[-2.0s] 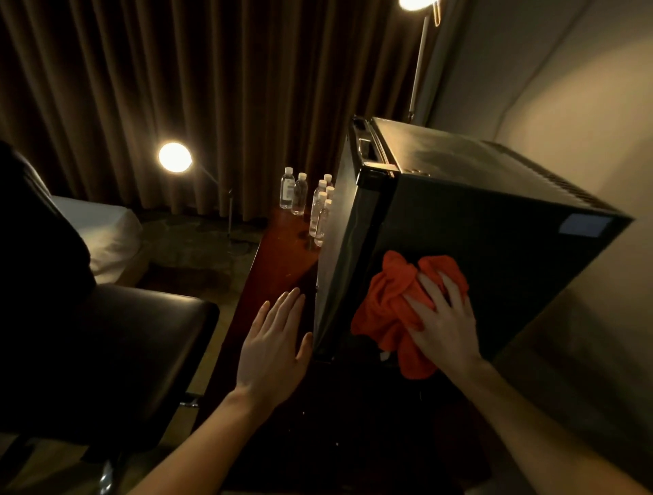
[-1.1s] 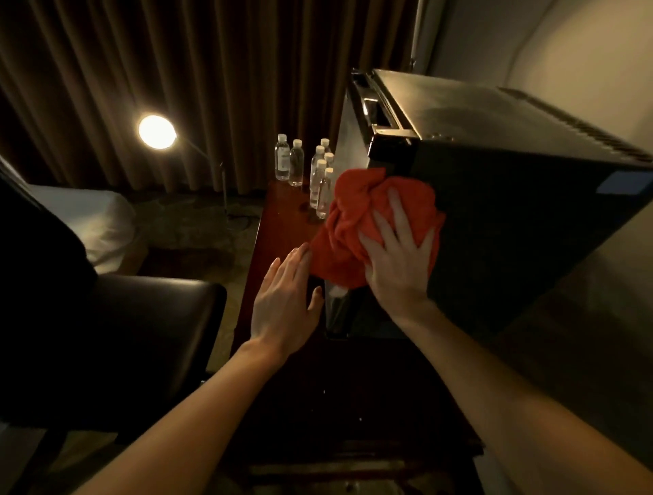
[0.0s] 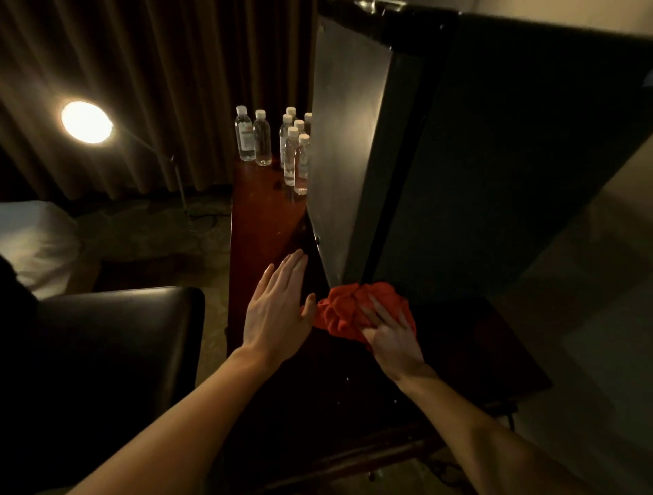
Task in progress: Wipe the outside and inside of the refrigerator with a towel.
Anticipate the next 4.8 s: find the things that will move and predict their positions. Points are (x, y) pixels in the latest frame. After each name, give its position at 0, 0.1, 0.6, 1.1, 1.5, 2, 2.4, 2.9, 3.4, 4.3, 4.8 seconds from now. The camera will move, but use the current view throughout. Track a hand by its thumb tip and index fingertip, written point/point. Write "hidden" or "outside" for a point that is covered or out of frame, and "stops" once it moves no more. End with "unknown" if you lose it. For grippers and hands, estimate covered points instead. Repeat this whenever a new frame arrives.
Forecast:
red towel: (363, 310) (369, 292) (457, 66) (478, 5) (491, 22) (501, 1) outside outside outside (369, 4) outside
left hand: (317, 292)/(301, 249) (325, 281)/(312, 235) (334, 128)/(312, 51) outside outside outside outside outside outside outside (339, 4)/(362, 3)
right hand: (363, 340)/(345, 306) (378, 325)/(361, 278) (450, 90)/(498, 6) outside outside outside outside outside outside outside outside

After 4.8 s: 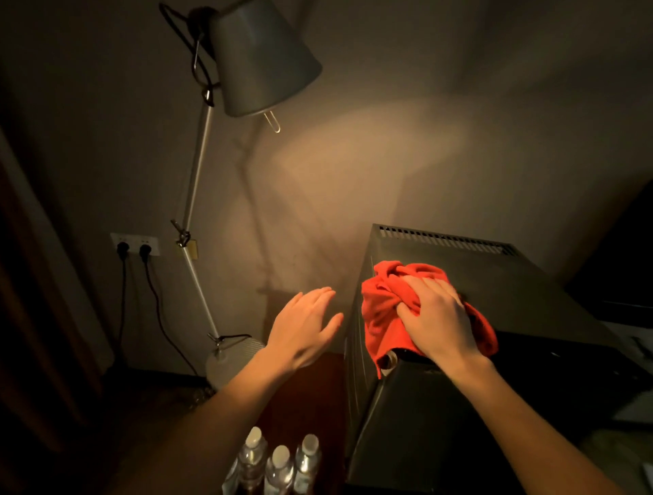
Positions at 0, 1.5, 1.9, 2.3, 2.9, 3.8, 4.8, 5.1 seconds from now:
red towel: (416, 311) (392, 361) (369, 301) (367, 336) (362, 318) (355, 357) (352, 379) (352, 329)
left hand: (341, 313)/(334, 288) (310, 330)/(312, 301) (311, 323)/(313, 293) (317, 329)/(316, 299) (319, 335)/(323, 309) (316, 355)/(319, 341) (311, 361)/(312, 334) (311, 354)/(309, 327)
right hand: (401, 309)/(403, 281) (376, 382)/(376, 375) (361, 316)/(373, 325) (359, 347)/(373, 359) (352, 332)/(368, 342) (347, 371)/(359, 374) (339, 389)/(357, 397) (342, 330)/(342, 321)

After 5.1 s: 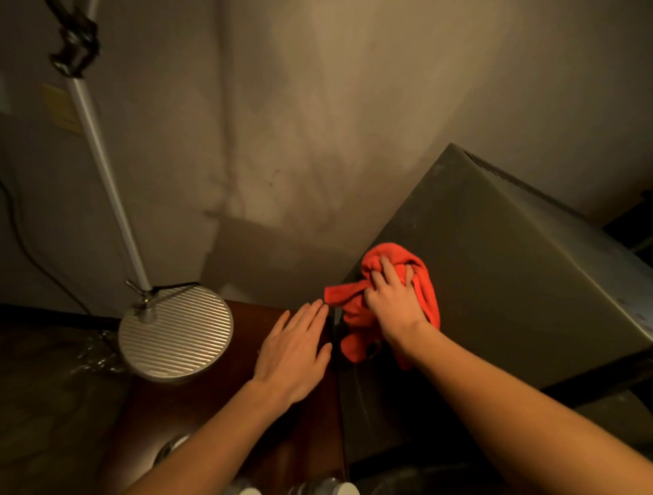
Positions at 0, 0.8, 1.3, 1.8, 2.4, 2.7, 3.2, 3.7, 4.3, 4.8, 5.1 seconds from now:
red towel: (388, 301) (373, 293) (362, 366) (367, 364) (396, 370) (379, 376) (467, 365) outside outside (570, 452) (429, 468)
left hand: (332, 337)/(327, 293) (318, 334)/(312, 298) (326, 330)/(322, 292) (336, 340)/(333, 298) (348, 371)/(348, 321) (350, 367)/(349, 319) (399, 397)/(402, 330) (464, 474)/(475, 374) outside/(444, 415) outside/(442, 467) outside/(397, 437)
right hand: (374, 301)/(368, 285) (359, 299)/(354, 283) (347, 369)/(344, 356) (358, 385)/(348, 363) (379, 364)/(369, 341) (360, 386)/(356, 367) (457, 411)/(457, 393) outside outside outside/(525, 470) outside/(386, 475)

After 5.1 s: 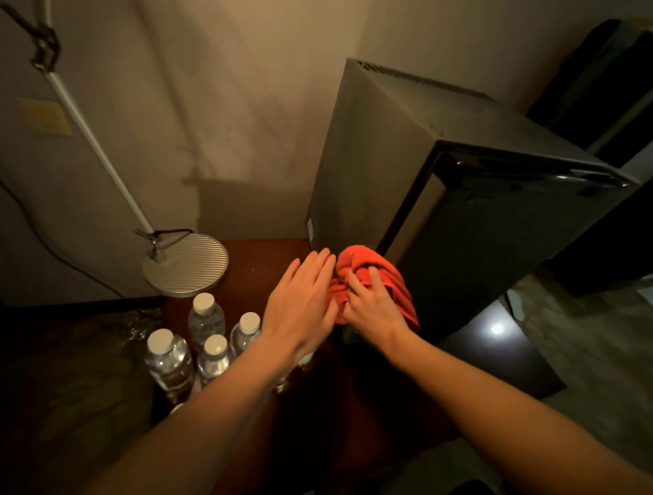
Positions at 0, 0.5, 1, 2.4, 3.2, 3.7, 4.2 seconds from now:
red towel: (370, 289) (355, 332) (377, 255) (405, 206) (431, 251) (399, 228) (398, 223)
black mini refrigerator door: (490, 235) (490, 235) (490, 235) (490, 235) (490, 235) (490, 235) (505, 256)
left hand: (334, 298)/(329, 259) (331, 308)/(332, 269) (322, 291)/(315, 259) (359, 251)/(355, 207) (428, 316)/(440, 218) (399, 214)/(387, 188) (400, 208)/(379, 180)
right hand: (350, 315)/(345, 303) (352, 355)/(339, 341) (364, 279)/(364, 272) (409, 220)/(404, 225) (431, 281)/(430, 234) (482, 192)/(494, 161) (455, 182)/(476, 160)

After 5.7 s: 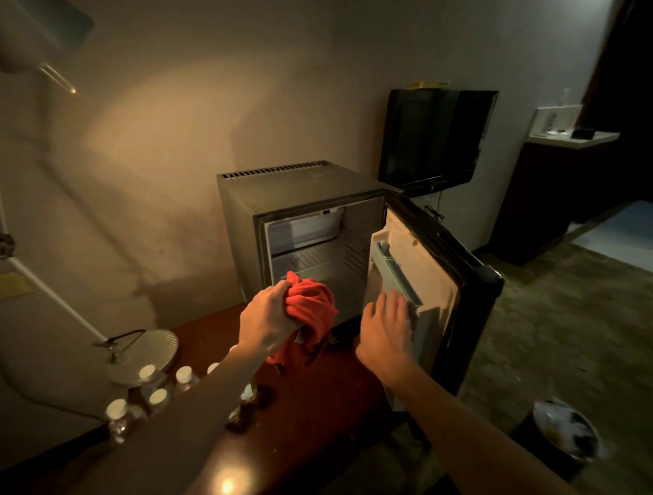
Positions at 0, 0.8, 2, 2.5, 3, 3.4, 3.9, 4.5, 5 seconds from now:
red towel: (305, 314) (355, 286) (371, 352) (366, 354) (331, 350) (302, 352) (296, 342) (283, 333) (269, 286)
black mini refrigerator door: (420, 306) (464, 292) (486, 294) (443, 276) stops
left hand: (304, 309)/(297, 294) (356, 282)/(348, 267) (373, 346)/(363, 327) (369, 346)/(354, 334) (332, 356)/(311, 335) (297, 342)/(276, 326) (284, 338)/(266, 318) (271, 344)/(251, 325) (271, 336)/(251, 315)
right hand: (359, 334)/(372, 296) (401, 329)/(403, 302) (405, 329)/(407, 304) (369, 385)/(367, 340) (329, 355)/(330, 334) (293, 358)/(280, 349) (287, 352)/(269, 346) (283, 331)/(265, 325) (265, 288)/(254, 268)

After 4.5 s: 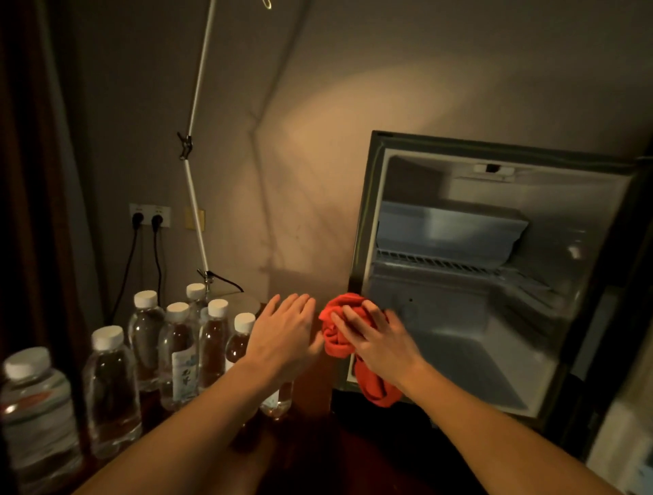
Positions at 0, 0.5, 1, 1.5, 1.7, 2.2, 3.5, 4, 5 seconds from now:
red towel: (357, 342) (361, 248) (375, 184) (529, 200) (515, 192) (570, 215) (583, 217) (572, 234) (575, 240)
left hand: (326, 328)/(316, 293) (332, 316)/(322, 278) (344, 311)/(334, 270) (371, 347)/(368, 305) (389, 344)/(386, 307) (459, 353)/(448, 330) (490, 372)/(485, 332) (475, 382)/(466, 345) (474, 363)/(469, 326)
right hand: (358, 342)/(338, 313) (354, 249)/(351, 211) (372, 172)/(379, 130) (542, 186)/(558, 161) (518, 178)/(537, 147) (579, 207)/(597, 171) (603, 194)/(629, 155) (553, 226)/(607, 194) (568, 223)/(630, 177)

